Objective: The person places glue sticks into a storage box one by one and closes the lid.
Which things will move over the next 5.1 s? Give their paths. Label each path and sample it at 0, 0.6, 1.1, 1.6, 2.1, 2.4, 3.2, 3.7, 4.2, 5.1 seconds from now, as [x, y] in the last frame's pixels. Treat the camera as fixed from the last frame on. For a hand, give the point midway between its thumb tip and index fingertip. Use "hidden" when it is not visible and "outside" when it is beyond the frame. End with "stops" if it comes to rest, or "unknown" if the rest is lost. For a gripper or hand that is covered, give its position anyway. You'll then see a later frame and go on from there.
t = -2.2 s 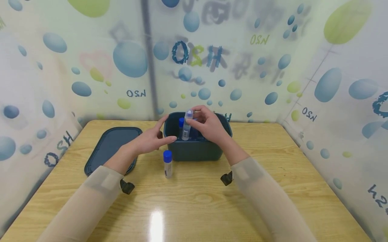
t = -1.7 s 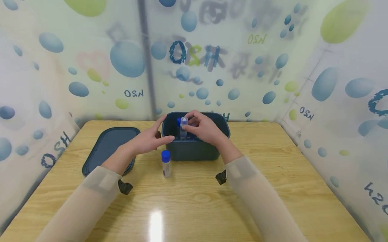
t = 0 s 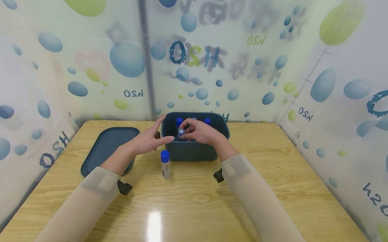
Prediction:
blue-capped glue stick: [166, 165] [166, 165] [166, 165] [166, 165] [166, 165] [166, 165] [165, 164] [167, 165] [174, 164] [207, 146]
right hand: [177, 133] [177, 129] [177, 123] [176, 125] [171, 149] [166, 156] [161, 158] [163, 159] [172, 159] [207, 137]

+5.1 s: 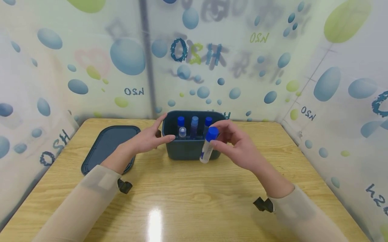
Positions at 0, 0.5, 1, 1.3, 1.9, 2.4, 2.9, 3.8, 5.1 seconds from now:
blue-capped glue stick: [209, 145] [220, 126] [219, 121] [209, 126] [199, 127] [197, 130] stops
right hand: [209, 137] [221, 117] [220, 112] [209, 117] [197, 121] [193, 127] [193, 130] stops

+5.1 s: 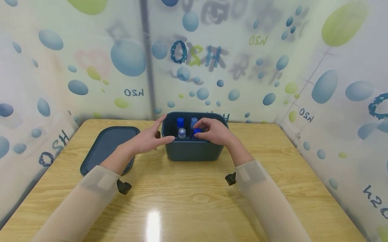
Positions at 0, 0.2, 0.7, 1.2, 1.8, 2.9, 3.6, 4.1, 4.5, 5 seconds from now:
left hand: [167, 126] [167, 126] [166, 126] [166, 126] [166, 126] [135, 132] [90, 151] [84, 158] stops
right hand: [191, 133] [191, 133] [191, 129] [205, 121] [222, 129] stops

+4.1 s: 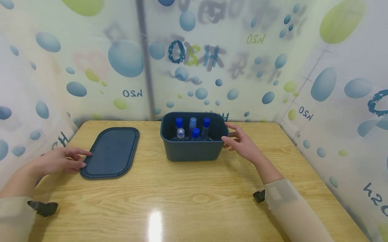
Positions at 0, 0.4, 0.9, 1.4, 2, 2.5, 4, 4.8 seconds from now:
dark blue storage box lid: [111, 153] [111, 152] [111, 151] [111, 149] [118, 142] [128, 133] [172, 96] [193, 101]
left hand: [83, 159] [83, 158] [83, 157] [87, 152] [94, 142] [105, 129] [149, 90] [172, 97]
right hand: [221, 130] [221, 130] [221, 130] [221, 130] [221, 130] [221, 130] [221, 130] [220, 95]

